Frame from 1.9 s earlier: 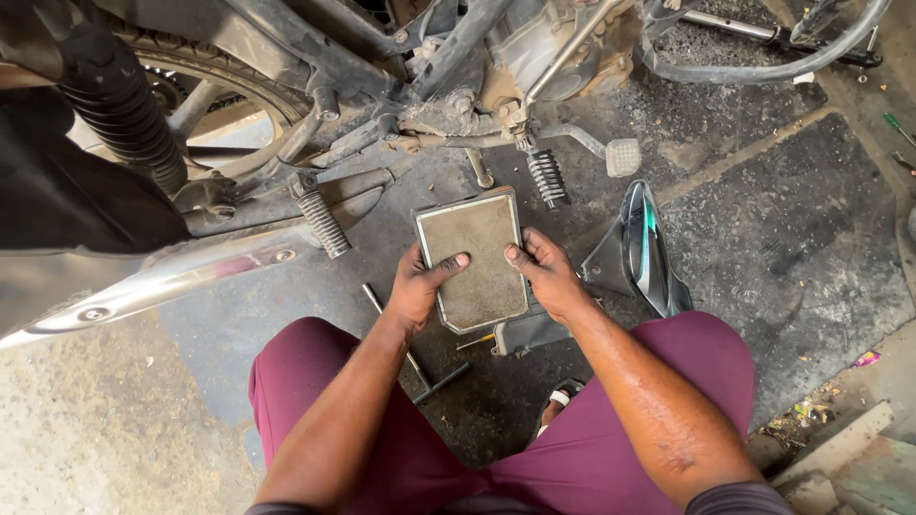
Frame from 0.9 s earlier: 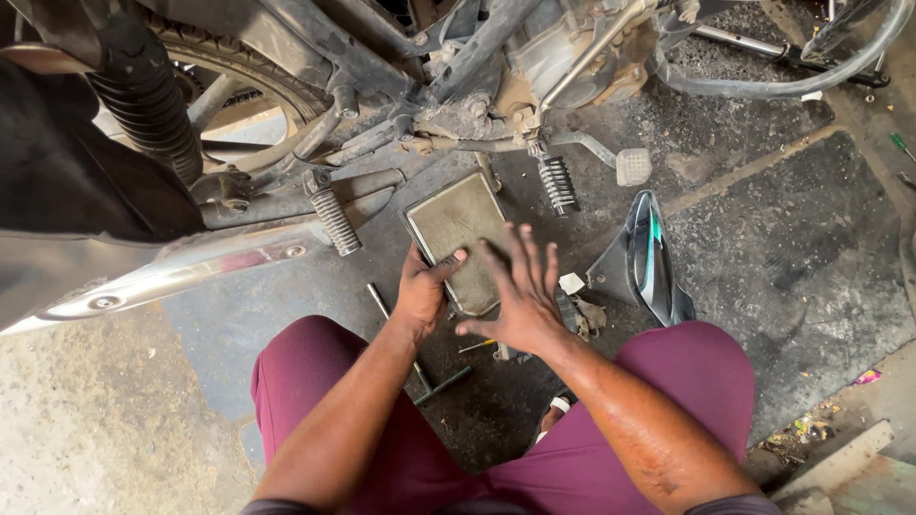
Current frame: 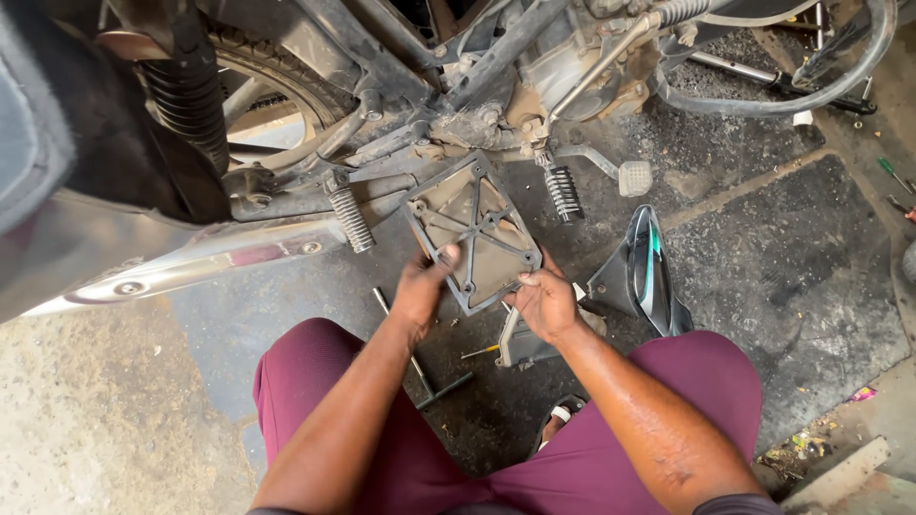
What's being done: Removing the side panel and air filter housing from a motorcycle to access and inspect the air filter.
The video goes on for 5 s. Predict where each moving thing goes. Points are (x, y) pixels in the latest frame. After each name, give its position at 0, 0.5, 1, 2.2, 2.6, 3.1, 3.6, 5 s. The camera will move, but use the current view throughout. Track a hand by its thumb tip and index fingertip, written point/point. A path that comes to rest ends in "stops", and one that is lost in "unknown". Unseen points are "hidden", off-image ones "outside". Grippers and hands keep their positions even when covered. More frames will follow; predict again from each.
black rectangular ribbed filter frame: (474, 233) (485, 260) (507, 294) (502, 272) (510, 278) (498, 281) (500, 282) (498, 289)
crumbling brown foam filter: (477, 240) (488, 263) (504, 298) (502, 275) (510, 279) (498, 281) (500, 282) (498, 289)
left hand: (451, 249)/(429, 235) (481, 278)/(468, 260) (501, 304)/(495, 275) (491, 283)/(483, 263) (495, 283)/(493, 266) (495, 277)/(481, 261) (498, 279)/(486, 262) (487, 268)/(473, 248)
right hand: (526, 275)/(514, 235) (528, 257)/(535, 225) (523, 271)/(531, 259) (544, 258)/(545, 245) (553, 245)/(555, 231) (536, 249)/(531, 245) (531, 251)/(529, 242) (540, 239)/(524, 238)

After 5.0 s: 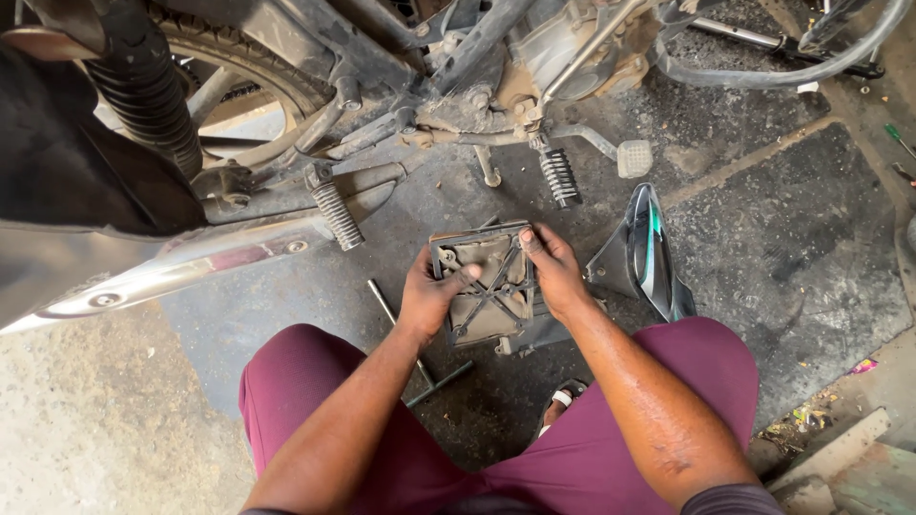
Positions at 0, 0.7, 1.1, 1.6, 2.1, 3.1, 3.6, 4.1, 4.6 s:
black rectangular ribbed filter frame: (485, 285) (483, 280) (480, 281) (478, 274) (471, 272) (461, 261) (468, 257) (468, 258) (471, 250)
crumbling brown foam filter: (485, 285) (483, 280) (480, 281) (478, 274) (471, 272) (461, 261) (468, 257) (468, 258) (471, 250)
left hand: (472, 265)/(459, 243) (479, 281)/(455, 251) (482, 289)/(454, 243) (475, 277)/(447, 242) (477, 276)/(441, 238) (460, 272)/(432, 233) (461, 266)/(438, 238) (457, 256)/(443, 235) (460, 242)/(449, 228)
right hand: (527, 232)/(512, 230) (490, 270)/(500, 239) (490, 286)/(496, 237) (501, 267)/(501, 246) (498, 271)/(496, 241) (500, 271)/(496, 238) (505, 268)/(500, 234) stops

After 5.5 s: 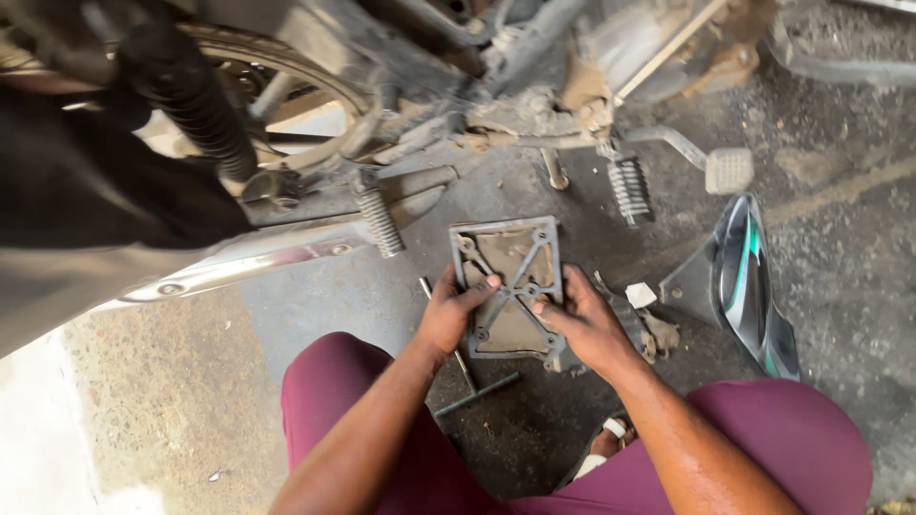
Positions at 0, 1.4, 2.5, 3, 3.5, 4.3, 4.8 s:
metal-rimmed mesh filter screen: hidden hidden hidden (439, 344) (470, 327) (465, 349) (464, 354)
black rectangular ribbed filter frame: (508, 289) (506, 301) (515, 284) (461, 305) (473, 297) (450, 314) (421, 322)
crumbling brown foam filter: (508, 289) (506, 301) (505, 284) hidden hidden (470, 311) hidden
left hand: (495, 280)/(486, 260) (500, 305)/(483, 274) (452, 278)/(453, 256) (425, 290)/(496, 272) (450, 288)/(503, 275) (410, 283)/(464, 269) (417, 279)/(426, 290)
right hand: (535, 308)/(540, 276) (541, 303)/(535, 291) (538, 309)/(556, 279) (479, 370)/(523, 284) (488, 361)/(534, 262) (525, 312)/(525, 267) (482, 351)/(502, 329)

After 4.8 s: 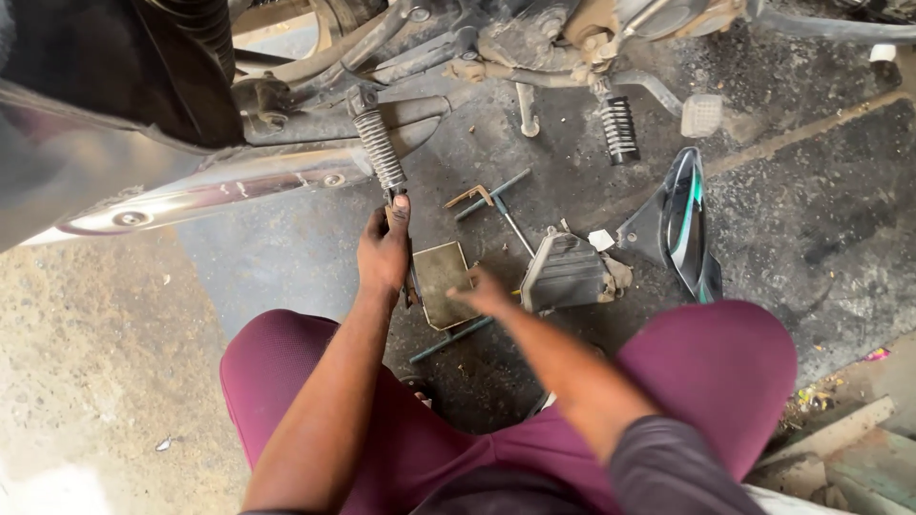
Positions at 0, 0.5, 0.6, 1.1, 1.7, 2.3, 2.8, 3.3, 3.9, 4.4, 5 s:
metal-rimmed mesh filter screen: (444, 285) (451, 205) (448, 182) (448, 194) (451, 160) (406, 170) (415, 172) stops
black rectangular ribbed filter frame: (401, 250) (393, 238) (388, 232) (380, 248) (369, 252) (365, 252) (369, 251) (377, 248) (389, 249) (404, 243) (471, 235)
thin plastic filter support grid: hidden hidden hidden hidden hidden hidden hidden hidden hidden (420, 238) (479, 238)
crumbling brown foam filter: hidden hidden hidden hidden hidden hidden hidden hidden hidden (419, 242) (477, 234)
left hand: (401, 201)/(404, 220) (405, 202)/(387, 210) (406, 202)/(382, 209) (380, 216)/(365, 220) (366, 214)/(354, 220) (361, 217)/(352, 223) (360, 216)/(350, 218) (373, 215)/(362, 217) (380, 216)/(379, 217) (359, 211)/(411, 200) (432, 223)/(468, 220)
right hand: (446, 296)/(463, 276) (461, 244)/(471, 228) (465, 220)/(472, 202) (464, 238)/(465, 211) (463, 185)/(465, 166) (444, 191)/(427, 168) (437, 219)/(449, 219) (430, 245)/(442, 234) (469, 245)/(480, 237) (452, 193)/(454, 192) (468, 297)/(505, 197)

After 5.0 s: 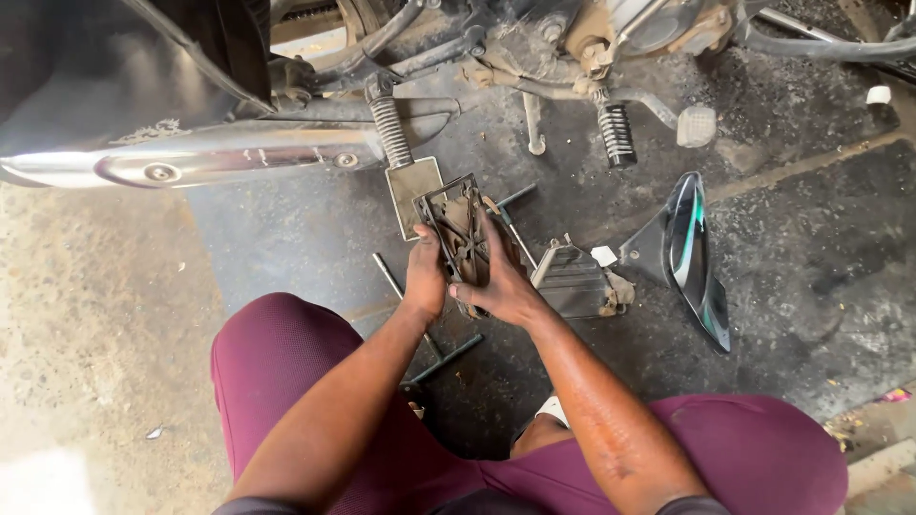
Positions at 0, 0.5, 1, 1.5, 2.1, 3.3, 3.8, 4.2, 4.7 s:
black rectangular ribbed filter frame: (458, 243) (488, 251) (505, 249) (496, 242) (475, 227) (485, 215) (496, 210) (475, 228) (406, 238)
thin plastic filter support grid: (465, 246) (459, 274) (452, 271) (436, 270) (417, 268) (437, 265) (419, 264) (421, 267) (362, 229)
crumbling brown foam filter: (464, 243) (462, 249) (467, 245) (458, 252) (445, 259) (478, 252) stops
left hand: (421, 229)/(457, 232) (424, 224)/(457, 223) (414, 220)/(458, 221) (395, 218)/(436, 230) (402, 233)/(414, 244) (434, 222)/(420, 226) (390, 228)/(395, 240) (385, 237)/(388, 252) (336, 222)/(318, 228)
right hand: (452, 299)/(490, 209) (489, 289)/(487, 217) (511, 271)/(492, 217) (508, 255)/(478, 253) (482, 237)/(477, 220) (500, 234)/(498, 215) (500, 220)/(508, 201) (479, 240)/(481, 216) (469, 209)/(475, 188)

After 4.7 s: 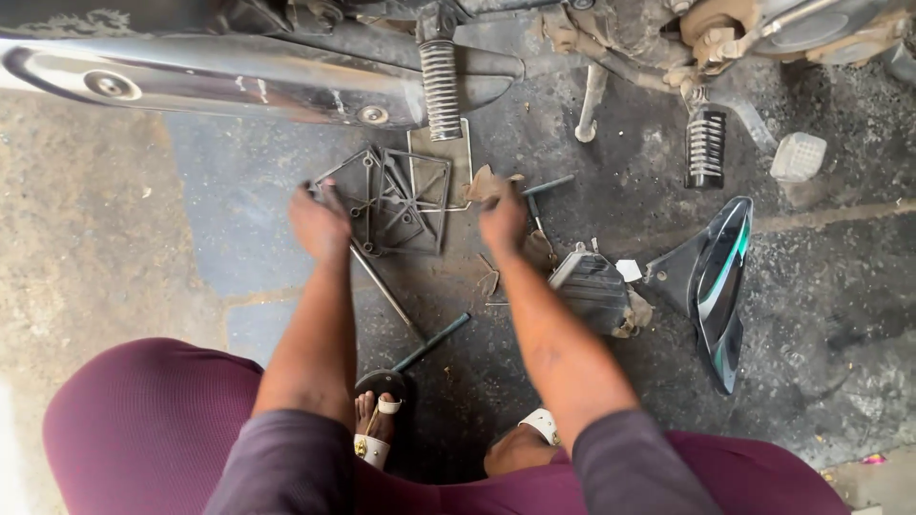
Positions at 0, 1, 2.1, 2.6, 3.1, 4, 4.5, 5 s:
black rectangular ribbed filter frame: (408, 203) (408, 203) (408, 203) (408, 203) (408, 203) (408, 203) (408, 203) (334, 201)
thin plastic filter support grid: (358, 200) (347, 210) (347, 210) (347, 210) (347, 210) (347, 210) (347, 210) (308, 201)
crumbling brown foam filter: (530, 255) (509, 265) (809, 356) (820, 316) stops
beige cloth rag: (635, 312) (635, 312) (635, 312) (635, 312) (635, 312) (731, 340) (778, 390) (850, 467)
grey plastic air filter cover: (588, 292) (588, 292) (588, 292) (588, 292) (588, 292) (603, 353) (610, 355) (610, 355)
left hand: (329, 180)/(306, 183) (472, 259)/(470, 244) (531, 237)/(524, 225) (687, 412)/(701, 378) (497, 235)/(471, 237) (523, 351)/(514, 315) (378, 254)/(364, 239) (396, 224)/(382, 211)
right hand: (484, 197)/(497, 173) (529, 265)/(524, 238) (773, 368)/(774, 372) (680, 391)/(668, 377) (703, 357)/(706, 347) (783, 364)/(777, 338) unknown

